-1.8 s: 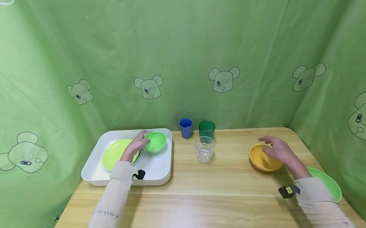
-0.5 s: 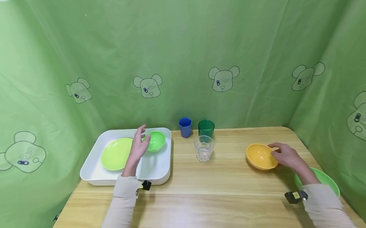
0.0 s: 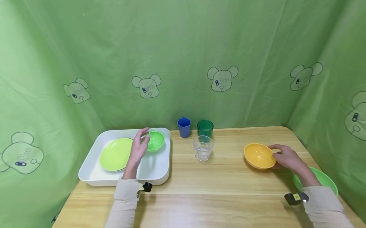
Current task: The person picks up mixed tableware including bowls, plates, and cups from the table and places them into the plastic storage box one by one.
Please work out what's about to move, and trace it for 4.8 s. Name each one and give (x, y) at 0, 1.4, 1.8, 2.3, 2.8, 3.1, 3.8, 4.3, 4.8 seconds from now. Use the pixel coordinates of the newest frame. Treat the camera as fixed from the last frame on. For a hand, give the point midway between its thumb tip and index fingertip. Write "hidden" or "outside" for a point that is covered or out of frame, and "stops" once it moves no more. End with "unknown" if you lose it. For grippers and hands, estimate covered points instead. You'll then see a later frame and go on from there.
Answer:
yellow bowl: (260, 156) (254, 145) (249, 139) (242, 136) (233, 135) (229, 135) (220, 135) (214, 136) (210, 137)
left hand: (158, 131) (169, 131) (172, 130) (176, 130) (181, 130) (184, 131) (185, 130) (188, 131) (192, 132)
right hand: (279, 151) (274, 139) (271, 135) (263, 131) (255, 130) (251, 130) (241, 129) (234, 131) (230, 131)

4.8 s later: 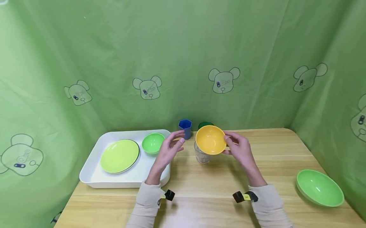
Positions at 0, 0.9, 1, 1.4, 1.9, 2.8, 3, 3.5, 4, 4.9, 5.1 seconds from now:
yellow bowl: (211, 140) (205, 142) (205, 142) (203, 142) (201, 144) (198, 145) (196, 145) (185, 139) (173, 137) (157, 136) (155, 135)
left hand: (193, 135) (195, 136) (195, 136) (198, 137) (199, 138) (195, 140) (194, 139) (183, 135) (172, 133) (156, 132) (154, 132)
right hand: (232, 134) (226, 136) (226, 136) (224, 136) (222, 137) (222, 138) (223, 137) (232, 137) (241, 140) (257, 144) (261, 145)

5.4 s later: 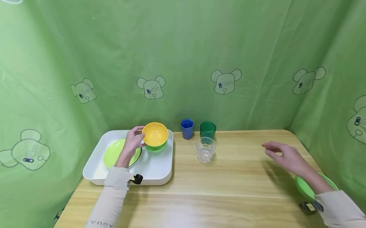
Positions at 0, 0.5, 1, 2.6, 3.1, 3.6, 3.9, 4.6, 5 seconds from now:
green bowl: (313, 188) (313, 188) (313, 188) hidden hidden (293, 174) (291, 172) (285, 164) (279, 158)
right hand: (271, 147) (284, 155) (297, 162) unknown

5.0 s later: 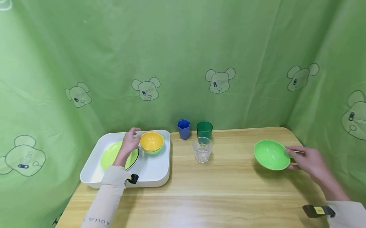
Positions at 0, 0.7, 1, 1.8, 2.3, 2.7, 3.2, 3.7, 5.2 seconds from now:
green bowl: (272, 155) (262, 147) (257, 145) (244, 142) (236, 141) (230, 140) (224, 136) (218, 133) (201, 135)
left hand: (150, 132) (153, 131) (154, 130) (162, 130) (166, 131) (171, 130) (175, 130) (180, 130) (192, 129)
right hand: (293, 149) (283, 141) (278, 139) (264, 136) (257, 135) (251, 133) (246, 129) (239, 127) (222, 128)

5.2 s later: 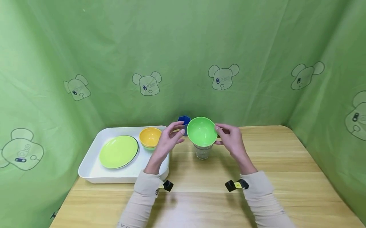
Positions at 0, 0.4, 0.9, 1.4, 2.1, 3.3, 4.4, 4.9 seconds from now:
green bowl: (202, 132) (199, 132) (195, 133) (190, 133) (173, 132) (156, 133) (154, 135) (154, 136)
left hand: (193, 126) (194, 127) (192, 128) (186, 128) (170, 128) (153, 130) (151, 129) (149, 132)
right hand: (223, 126) (220, 127) (216, 128) (211, 128) (214, 131) (223, 134) (220, 141) (216, 143)

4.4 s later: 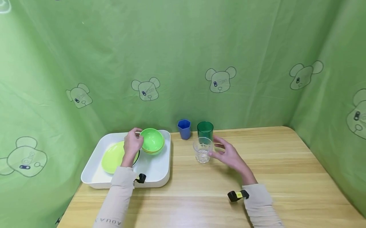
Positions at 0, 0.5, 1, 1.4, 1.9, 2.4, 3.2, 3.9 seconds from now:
clear glass cup: (203, 150) (203, 150) (203, 150) (202, 149) (202, 149) (202, 148) (202, 147) (201, 143)
left hand: (151, 134) (149, 137) (151, 137) (151, 134) (154, 130) (161, 127) (169, 130) (177, 132)
right hand: (219, 144) (216, 146) (215, 147) (214, 148) (213, 148) (213, 149) (214, 148) (213, 143)

